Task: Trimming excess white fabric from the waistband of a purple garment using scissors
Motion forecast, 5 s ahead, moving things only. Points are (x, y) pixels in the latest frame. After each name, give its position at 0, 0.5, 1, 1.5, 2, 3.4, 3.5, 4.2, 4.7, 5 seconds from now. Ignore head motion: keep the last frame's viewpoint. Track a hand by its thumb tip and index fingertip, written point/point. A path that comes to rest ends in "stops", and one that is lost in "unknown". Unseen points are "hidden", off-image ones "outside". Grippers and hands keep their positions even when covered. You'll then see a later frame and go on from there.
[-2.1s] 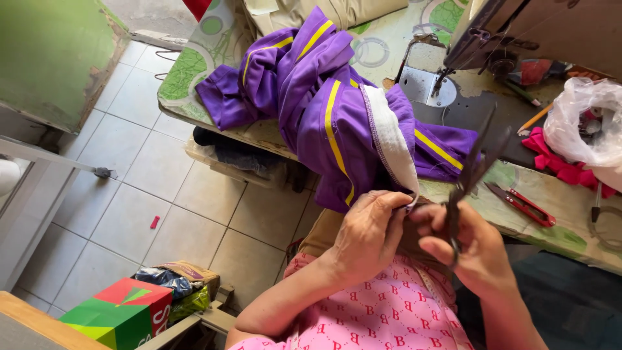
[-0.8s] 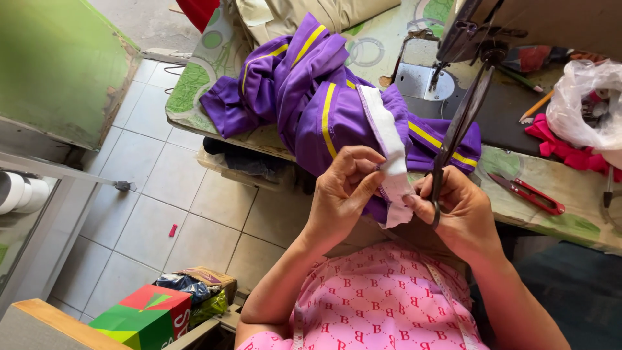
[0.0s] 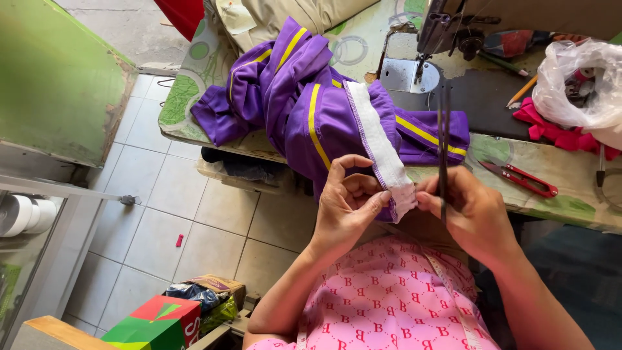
purple garment with yellow stripes and white waistband: (313, 115) (318, 113) (324, 110) stops
large black scissors: (444, 160) (446, 246) (452, 253) (449, 246) (443, 240) (430, 234) stops
left hand: (389, 195)/(369, 167) (391, 202)/(373, 175) (392, 198)/(370, 173) (399, 191)/(377, 167) (392, 195)/(366, 166) (389, 202)/(381, 189) (389, 203)/(381, 189) (391, 203)/(384, 189) (395, 206)/(387, 191) (391, 201)/(384, 187)
right hand: (420, 199)/(429, 192) (460, 294)/(469, 274) (472, 304)/(482, 286) (467, 291)/(472, 273) (460, 273)/(464, 264) (457, 275)/(453, 261) (457, 276)/(454, 260) (455, 274)/(455, 265) (446, 271)/(455, 268) (448, 267)/(453, 264)

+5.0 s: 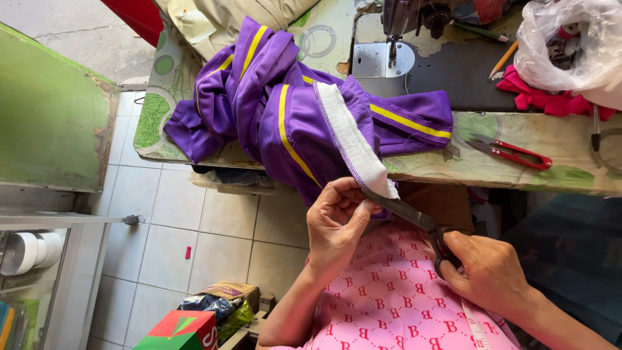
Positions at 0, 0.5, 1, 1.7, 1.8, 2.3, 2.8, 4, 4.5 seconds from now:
large black scissors: (423, 220) (412, 220) (414, 219) (408, 218) stops
left hand: (374, 201)/(364, 187) (372, 201)/(362, 185) (364, 196)/(357, 183) (365, 197)/(355, 180) (361, 194)/(353, 178) (367, 198)/(357, 180) (372, 200)/(363, 183) (370, 200)/(360, 179) (370, 198)/(363, 178)
right hand: (446, 256)/(451, 253) (434, 260)/(442, 253) (438, 258)/(444, 251) (430, 256)/(437, 250) (432, 257)/(438, 249) (433, 256)/(439, 252) (419, 254)/(439, 255) (425, 252)/(435, 248) (428, 255)/(434, 249)

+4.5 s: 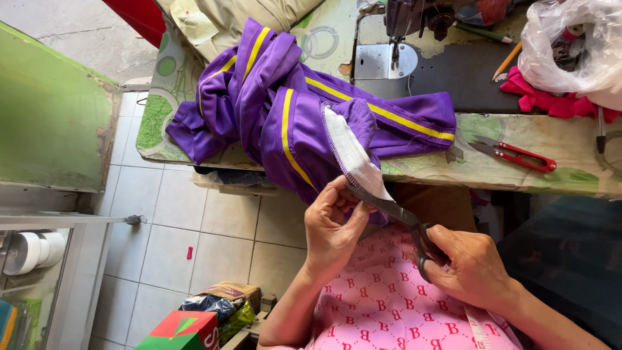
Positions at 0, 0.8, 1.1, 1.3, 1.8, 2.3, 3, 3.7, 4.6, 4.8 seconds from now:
purple garment with yellow stripes and white waistband: (294, 114) (292, 115) (292, 115) (292, 115) (292, 114) (295, 114) (323, 149) (414, 63) (310, 112) (293, 97)
large black scissors: (406, 217) (406, 217) (410, 220) (409, 218) (407, 215) (409, 215) (448, 191) outside (424, 198) (416, 206)
left hand: (371, 201)/(364, 181) (359, 194)/(353, 172) (361, 195)/(353, 174) (370, 198)/(360, 176) (371, 200)/(363, 183) (370, 195)/(361, 176) (312, 119)/(362, 99) (271, 81)/(278, 79) (256, 73)/(259, 61) (362, 52)/(363, 51)
right hand: (430, 258)/(436, 252) (429, 255)/(440, 254) (427, 260)/(442, 255) (430, 257)/(440, 254) (435, 254)/(440, 250) (433, 255)/(444, 254) (441, 241)/(458, 244) (606, 144)/outside (437, 237)/(451, 229) (441, 245)/(444, 234)

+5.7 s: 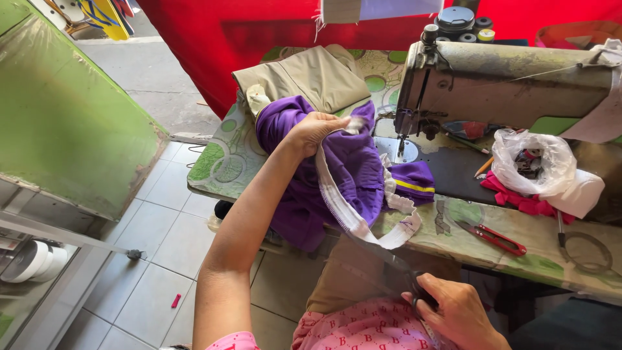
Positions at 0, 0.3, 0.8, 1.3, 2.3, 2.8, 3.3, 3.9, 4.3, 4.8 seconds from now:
purple garment with yellow stripes and white waistband: (330, 170) (327, 165) (320, 161) (312, 165) (310, 180) stops
large black scissors: (398, 264) (415, 245) (395, 264) (390, 268) (397, 276) (391, 273) (384, 268) (388, 274) (381, 271) (380, 270)
left hand: (351, 120)/(348, 128) (278, 81)/(280, 80) (266, 167)/(255, 162) (336, 245)/(329, 239) (330, 249)/(322, 238) (331, 249)/(323, 236) (331, 250)/(323, 236) (319, 250)/(314, 235) (325, 250)/(316, 233) (326, 250)/(319, 233)
right hand: (421, 298)/(427, 293) (422, 279)/(440, 280) (412, 300)/(417, 288) (412, 305)/(411, 294) (419, 314)/(417, 298) (411, 307)/(410, 293) (398, 301)/(405, 293) (408, 309)/(408, 297) (396, 307)/(398, 294) (398, 305)/(398, 291)

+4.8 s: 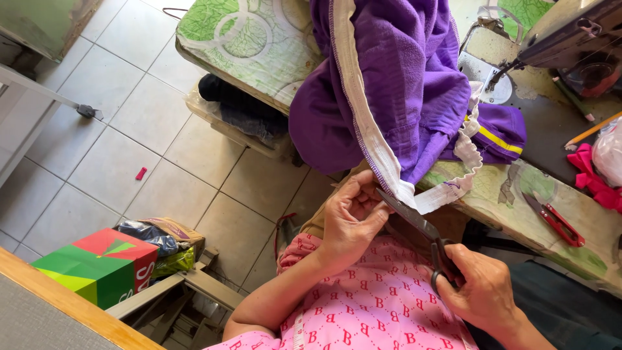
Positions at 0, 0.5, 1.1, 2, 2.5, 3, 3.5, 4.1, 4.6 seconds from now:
large black scissors: (427, 228) (420, 223) (421, 224) (420, 221) (426, 229) (418, 221) (422, 220) (418, 218) (423, 218)
left hand: (392, 203)/(386, 177) (394, 201)/(392, 189) (394, 207)/(391, 183) (381, 198)/(377, 171) (379, 194)/(377, 165) (385, 203)/(392, 177) (382, 192)/(377, 171) (387, 196)/(381, 172) (377, 187)/(374, 163)
right hand: (438, 271)/(443, 258) (418, 265)/(433, 250) (434, 265)/(437, 259) (436, 264)/(440, 250) (436, 270)/(445, 259) (433, 264)/(438, 253) (440, 264)/(443, 252) (430, 261)/(434, 250) (430, 254)/(447, 255)

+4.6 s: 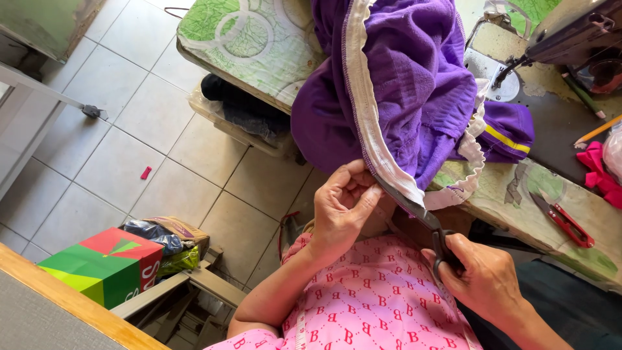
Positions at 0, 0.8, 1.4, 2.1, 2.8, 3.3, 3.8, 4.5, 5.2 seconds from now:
purple garment with yellow stripes and white waistband: (389, 97) (386, 97) (388, 96) (389, 96) (388, 96) (394, 96) (398, 98) stops
large black scissors: (428, 219) (425, 216) (432, 218) (433, 220) (439, 225) (454, 233) (450, 231) stops
left hand: (381, 188)/(377, 164) (390, 196)/(385, 173) (389, 196)/(381, 165) (384, 189)/(383, 166) (390, 197)/(391, 176) (411, 205)/(413, 185) (412, 205)/(420, 191) (409, 192)/(407, 170) (402, 195)/(403, 170)
right hand: (435, 256)/(453, 257) (424, 254)/(451, 256) (444, 260)/(452, 248) (443, 261)/(453, 252) (444, 260)/(457, 254) (447, 266)/(470, 270) (444, 268)/(470, 272) (455, 272)/(465, 265) (457, 267)/(470, 263)

